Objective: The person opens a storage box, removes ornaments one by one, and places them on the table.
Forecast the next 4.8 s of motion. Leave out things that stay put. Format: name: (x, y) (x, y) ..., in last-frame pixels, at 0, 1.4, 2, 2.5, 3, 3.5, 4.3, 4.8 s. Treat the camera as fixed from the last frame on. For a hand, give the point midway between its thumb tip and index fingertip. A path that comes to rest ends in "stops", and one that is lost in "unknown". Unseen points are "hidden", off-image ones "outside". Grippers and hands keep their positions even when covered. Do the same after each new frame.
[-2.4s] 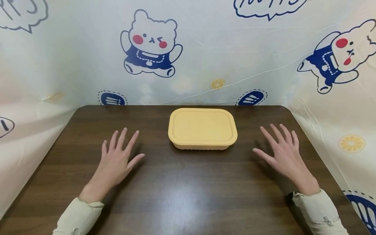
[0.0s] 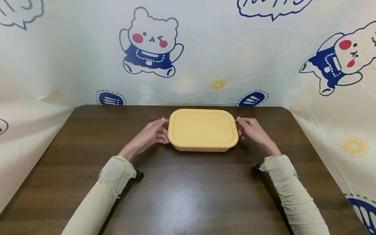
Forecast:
yellow box lid: (203, 127) (202, 124) (201, 121) (205, 128) (206, 146) (206, 166) (205, 176) (206, 176)
left hand: (162, 119) (163, 118) (160, 114) (163, 121) (159, 137) (158, 160) (161, 179) (163, 161)
right hand: (230, 121) (227, 118) (228, 117) (234, 123) (237, 142) (238, 162) (234, 169) (235, 165)

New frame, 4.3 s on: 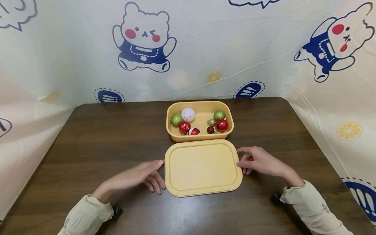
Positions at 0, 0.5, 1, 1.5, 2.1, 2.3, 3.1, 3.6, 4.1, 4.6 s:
left hand: (159, 171) (161, 154) (163, 154) (160, 151) (156, 132) (159, 133) (162, 123) (162, 118) (163, 120) (164, 121)
right hand: (231, 159) (232, 155) (230, 154) (232, 150) (229, 132) (226, 134) (225, 123) (212, 114) (208, 118) (208, 120)

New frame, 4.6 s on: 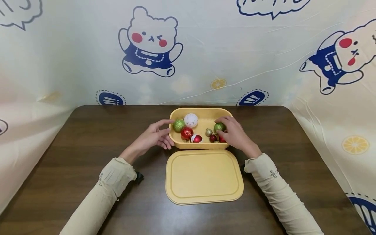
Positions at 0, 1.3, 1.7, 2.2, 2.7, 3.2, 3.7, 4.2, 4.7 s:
green glitter ball ornament: (219, 128) (220, 123) (223, 121) (225, 122) (232, 119) (239, 117) (244, 120) (243, 125) (240, 127)
right hand: (211, 126) (211, 123) (215, 121) (218, 121) (226, 118) (233, 115) (238, 118) (237, 123) (235, 125)

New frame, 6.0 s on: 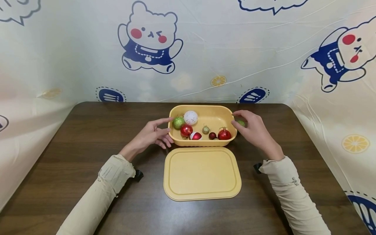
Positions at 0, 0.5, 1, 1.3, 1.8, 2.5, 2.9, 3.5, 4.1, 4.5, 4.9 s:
shiny red ball ornament: (224, 135) (224, 135) (224, 135) (223, 135) (224, 134) (224, 131) (224, 130) (227, 128) (241, 126) (248, 127) (255, 127)
right hand: (228, 119) (220, 125) (215, 131) (213, 131) (212, 130) (212, 127) (212, 127) (216, 126) (231, 124) (239, 123) (249, 123)

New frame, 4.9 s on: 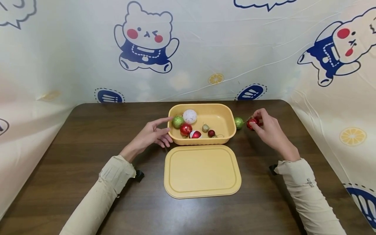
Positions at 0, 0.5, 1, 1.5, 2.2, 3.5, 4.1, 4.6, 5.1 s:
right hand: (246, 120) (244, 124) (242, 124) (243, 124) (246, 122) (220, 116) (200, 120) (189, 128) (187, 132)

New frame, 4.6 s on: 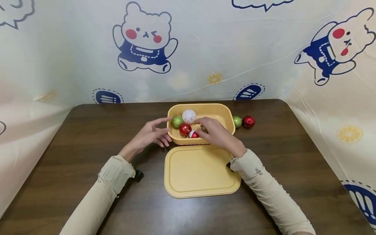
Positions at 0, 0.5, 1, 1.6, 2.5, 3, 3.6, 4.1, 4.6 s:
red and white ball ornament: (194, 134) (194, 134) (195, 134) (196, 134) (197, 133) (196, 132) (197, 130) (205, 128) (209, 126)
right hand: (189, 127) (186, 132) (188, 133) (189, 132) (188, 130) (188, 130) (190, 128) (197, 125) (202, 124)

